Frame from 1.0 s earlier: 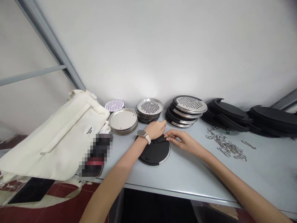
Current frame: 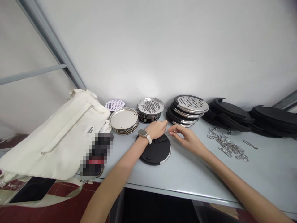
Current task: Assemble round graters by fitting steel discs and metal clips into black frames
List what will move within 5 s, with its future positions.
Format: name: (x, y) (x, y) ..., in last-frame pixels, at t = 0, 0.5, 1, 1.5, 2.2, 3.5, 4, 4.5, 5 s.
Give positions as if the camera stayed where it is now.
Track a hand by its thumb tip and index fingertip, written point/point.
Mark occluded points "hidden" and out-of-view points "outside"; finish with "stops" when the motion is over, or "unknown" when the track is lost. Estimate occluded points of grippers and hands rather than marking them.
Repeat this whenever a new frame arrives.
right hand: (171, 133)/(168, 132) (168, 135)/(168, 138) (167, 137)/(168, 135) (167, 136)/(167, 134) (168, 136)/(166, 137) (169, 139)/(167, 139) stops

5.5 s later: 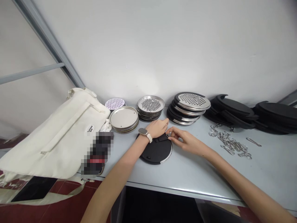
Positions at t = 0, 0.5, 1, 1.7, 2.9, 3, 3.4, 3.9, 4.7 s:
left hand: (166, 126)/(168, 126) (166, 125)/(168, 125) (166, 126)/(167, 125) (166, 126)/(168, 125) (166, 126)/(168, 125) (166, 126)/(168, 125) (166, 126)/(168, 125) (166, 126)/(168, 126) (166, 145)/(160, 137)
right hand: (170, 138)/(167, 136) (170, 138)/(167, 136) (169, 138)/(168, 137) (170, 138)/(168, 137) (169, 138)/(166, 137) (170, 138)/(165, 137) (170, 138)/(166, 136) (170, 136)/(166, 131) (171, 132)/(169, 131)

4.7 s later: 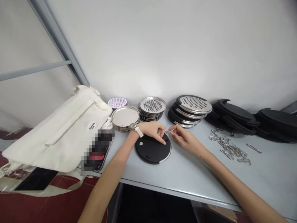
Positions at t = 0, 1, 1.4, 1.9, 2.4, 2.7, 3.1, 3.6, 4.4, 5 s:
left hand: (166, 145)/(160, 138) (167, 137)/(162, 135) (169, 139)/(161, 135) (168, 139)/(170, 133) (168, 139)/(167, 135) stops
right hand: (172, 133)/(170, 132) (171, 132)/(170, 132) (170, 132)/(170, 132) (171, 134)/(173, 136) (171, 134)/(174, 137) (170, 134)/(175, 138) (171, 135)/(174, 140) (171, 135)/(176, 142) stops

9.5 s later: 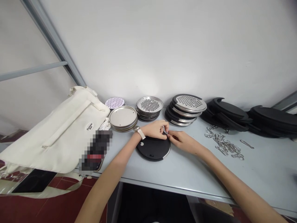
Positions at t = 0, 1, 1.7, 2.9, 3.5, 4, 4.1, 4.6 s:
black round grater frame with steel disc: (153, 145) (150, 155) (149, 157) (148, 169) stops
small metal clip: (165, 131) (167, 143) (166, 145) (168, 157) stops
left hand: (165, 137)/(166, 133) (169, 155)/(172, 145) (163, 154)/(164, 151) (165, 165)/(172, 156) (163, 164)/(173, 159) (163, 165)/(172, 157) stops
right hand: (169, 136)/(172, 142) (168, 146)/(172, 153) (170, 150)/(173, 158) (170, 163)/(177, 172) stops

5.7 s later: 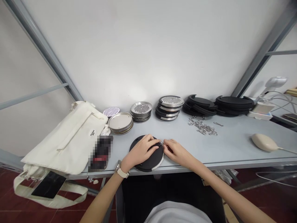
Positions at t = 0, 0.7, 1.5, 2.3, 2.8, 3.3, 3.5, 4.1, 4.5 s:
left hand: (157, 147)/(163, 141) (158, 148)/(163, 141) (157, 147)/(164, 143) (158, 148)/(162, 143) (158, 148)/(160, 143) (158, 147)/(161, 143) (158, 147)/(162, 142) (158, 147)/(158, 146) (160, 148)/(161, 148)

